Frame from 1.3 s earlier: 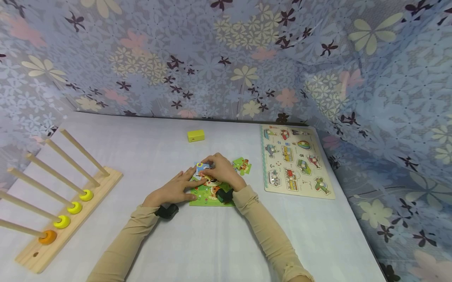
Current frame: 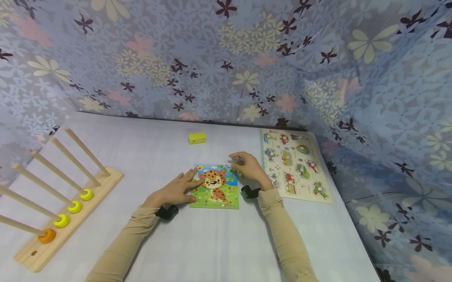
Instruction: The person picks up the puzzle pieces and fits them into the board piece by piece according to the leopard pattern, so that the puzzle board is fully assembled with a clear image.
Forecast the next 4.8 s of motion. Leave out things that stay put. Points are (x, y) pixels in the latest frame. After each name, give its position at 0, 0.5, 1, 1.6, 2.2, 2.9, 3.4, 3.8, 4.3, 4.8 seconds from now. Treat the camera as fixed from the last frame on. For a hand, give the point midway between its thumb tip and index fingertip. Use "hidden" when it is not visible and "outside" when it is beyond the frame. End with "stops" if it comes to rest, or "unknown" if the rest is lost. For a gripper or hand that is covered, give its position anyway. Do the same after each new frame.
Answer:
green puzzle piece with grass: (238, 164) (245, 164) (253, 166) (235, 187) stops
puzzle piece with leopard body: (245, 169) (245, 169) (245, 169) (245, 169) (245, 169) (244, 171) (246, 169) (249, 170) (244, 174) (234, 182)
right hand: (235, 161) (245, 164) (252, 165) (238, 181) (231, 192) (238, 173) (249, 165) (250, 169) (248, 165) (238, 173)

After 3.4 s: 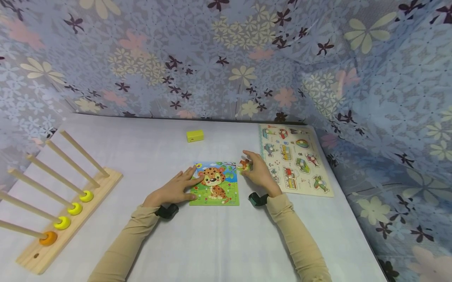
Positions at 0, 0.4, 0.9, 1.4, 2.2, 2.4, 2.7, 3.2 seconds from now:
puzzle piece with leopard body: (244, 165) (247, 167) (242, 171) (232, 180) (220, 192) (218, 194) (217, 195) hidden
right hand: (248, 162) (249, 165) (247, 162) (237, 170) (224, 187) stops

